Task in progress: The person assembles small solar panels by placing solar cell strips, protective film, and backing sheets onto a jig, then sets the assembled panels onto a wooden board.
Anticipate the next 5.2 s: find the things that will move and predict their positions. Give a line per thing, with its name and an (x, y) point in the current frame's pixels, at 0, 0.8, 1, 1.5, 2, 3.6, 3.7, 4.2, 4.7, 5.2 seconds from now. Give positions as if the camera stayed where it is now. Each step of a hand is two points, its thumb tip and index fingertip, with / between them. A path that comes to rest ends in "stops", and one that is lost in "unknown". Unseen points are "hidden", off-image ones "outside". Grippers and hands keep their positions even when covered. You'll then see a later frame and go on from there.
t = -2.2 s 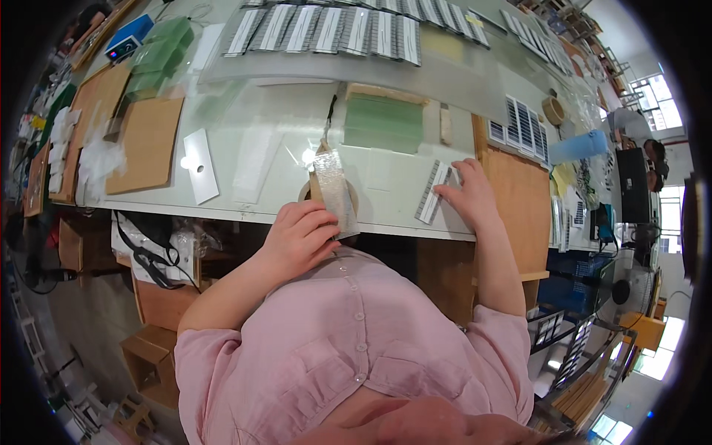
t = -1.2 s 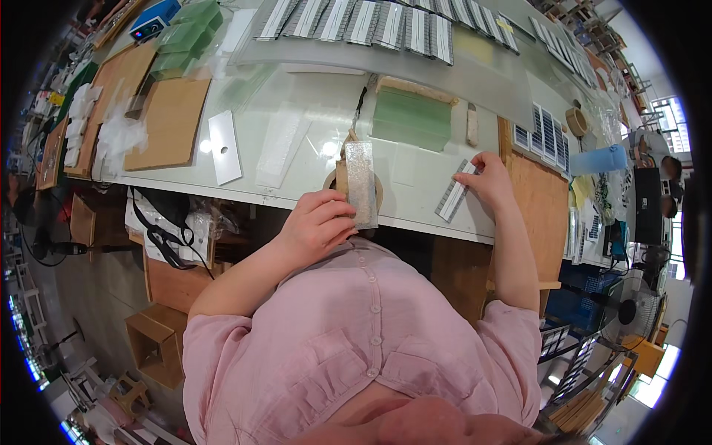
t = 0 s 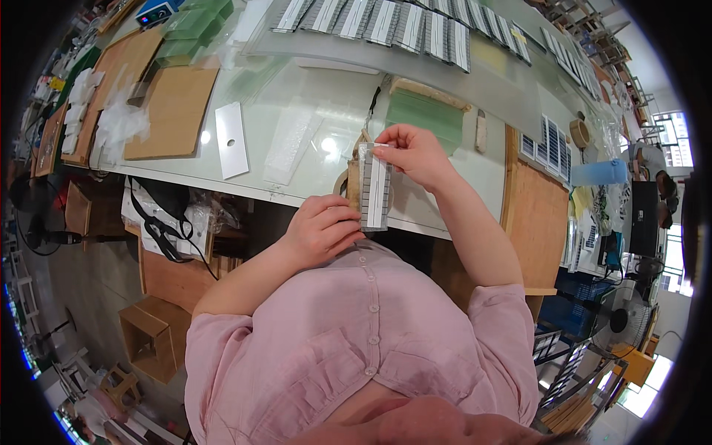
right hand: (376, 151)/(378, 146) (369, 154)/(372, 147) (368, 154)/(371, 148) (390, 138)/(393, 132) (391, 155)/(385, 148) (396, 153)/(387, 149) (396, 153)/(387, 149) (394, 150)/(387, 147) (393, 150)/(386, 145) (405, 150)/(399, 142)

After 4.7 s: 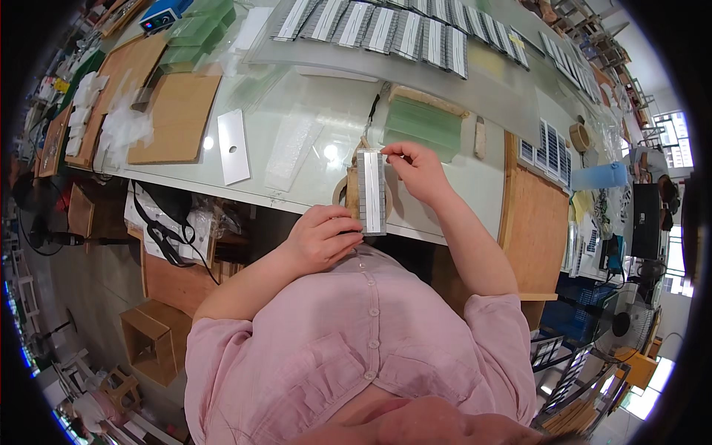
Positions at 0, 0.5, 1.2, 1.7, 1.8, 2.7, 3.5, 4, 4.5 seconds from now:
white backing sheet with hole: (234, 147) (234, 147) (232, 147) (207, 146) (196, 136) (373, 191) (372, 192) (371, 192) hidden
left hand: (356, 242)/(357, 236) (342, 238)/(343, 233) (227, 179)/(225, 166) (175, 158)/(183, 152) (168, 159)/(177, 152) (361, 190)/(349, 195) (360, 190)/(347, 192) (361, 190)/(359, 183) (335, 197)/(337, 187)
right hand: (392, 157)/(385, 152) (403, 157)/(397, 149) (425, 186)/(421, 178) (424, 191)/(420, 183) (421, 195)/(418, 187) (386, 226)/(395, 207) (378, 230)/(393, 221) (379, 245)/(380, 224) (416, 208)/(418, 197)

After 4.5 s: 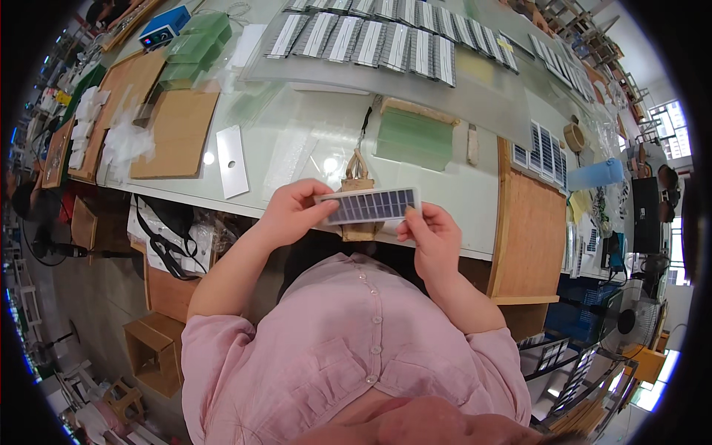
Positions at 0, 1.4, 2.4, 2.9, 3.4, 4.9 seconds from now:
solar cell strip: (368, 206) (349, 216) (349, 213) (349, 211) (348, 214) (552, 150)
left hand: (331, 208)/(333, 197) (307, 220)/(314, 224) (303, 215)/(311, 215) (304, 212)/(311, 215) (304, 214)/(308, 218) (323, 205)/(326, 197)
right hand: (410, 215)/(411, 205) (396, 218)/(398, 206) (396, 216)/(399, 203) (396, 213)/(399, 199) (392, 216)/(397, 202) (551, 164)/(557, 161)

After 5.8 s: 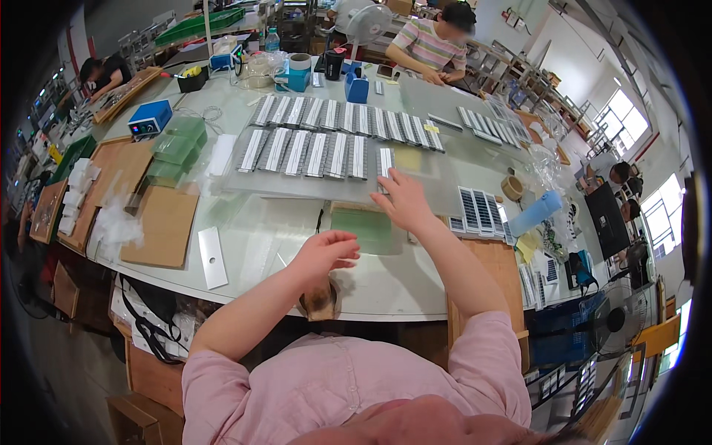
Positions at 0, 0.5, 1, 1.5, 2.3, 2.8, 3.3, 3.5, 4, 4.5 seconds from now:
solar cell strip: (385, 168) (384, 188) (404, 233) (423, 273) (409, 285) stops
solar cell strip: (358, 157) (358, 157) (358, 157) (358, 157) (362, 159) (368, 184) (375, 210) (404, 237) (417, 283) (404, 281)
left hand: (352, 242)/(354, 240) (381, 207)/(386, 209) (401, 243)/(399, 237) (424, 285)/(421, 282) (390, 268)/(384, 255) (356, 198)/(364, 200) (369, 225)/(370, 217) (396, 253)/(397, 242) (408, 296)/(408, 288) (403, 308)/(398, 286)
right hand: (376, 197)/(382, 180) (387, 219)/(386, 206) (453, 215)/(449, 212) (448, 221)/(442, 220) (350, 193)/(357, 175) (371, 225)/(369, 205) (419, 230)/(420, 216) (463, 244)/(462, 236) (449, 269)/(445, 266) (402, 280)/(414, 256)

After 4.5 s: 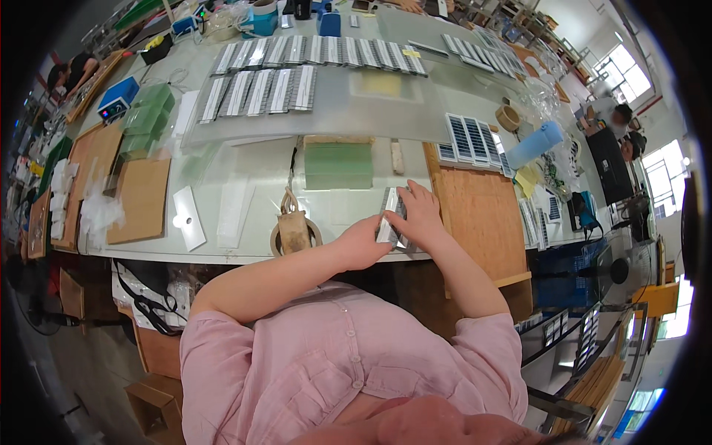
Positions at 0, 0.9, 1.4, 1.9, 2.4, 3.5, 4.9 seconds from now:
solar cell strip: (392, 217) (405, 222) stops
left hand: (391, 247)/(385, 223) (181, 333)/(185, 321) (227, 421)/(234, 411) (265, 438)/(271, 431) (316, 437)/(325, 427) outside/(392, 438) (302, 353)/(311, 327)
right hand: (390, 216)/(402, 189) (357, 327)/(352, 308) outside outside outside (446, 435)/(457, 434) (366, 210)/(362, 188)

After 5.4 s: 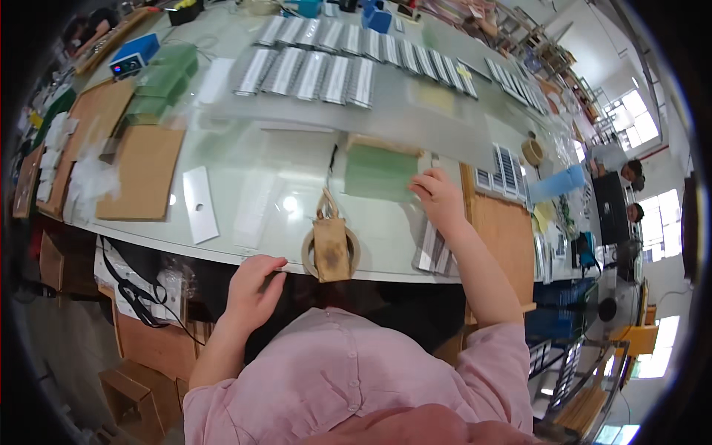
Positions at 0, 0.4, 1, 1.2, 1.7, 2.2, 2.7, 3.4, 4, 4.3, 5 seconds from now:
clear glass plate: (418, 182) (389, 179) (338, 257) stops
translucent protective film: (256, 208) (256, 208) (258, 210) (255, 204) (236, 211) (337, 258) (337, 248) stops
left hand: (279, 275)/(282, 262) (266, 236)/(262, 220) (252, 216)/(250, 215) (247, 214)/(247, 212) (237, 204)/(239, 206) (321, 275)/(324, 270) (322, 224)/(311, 205) (324, 236)/(316, 211) (323, 236)/(312, 206) (321, 280)/(320, 265) (324, 295)/(331, 288)
right hand: (413, 190)/(417, 183) (416, 193)/(409, 188) (356, 288)/(357, 268) (360, 289)/(362, 266) (366, 281)/(370, 260) (345, 272)/(339, 247) (349, 271)/(353, 250) (350, 277)/(356, 258) (353, 277)/(358, 258) (420, 241)/(433, 217) (440, 219)/(444, 205)

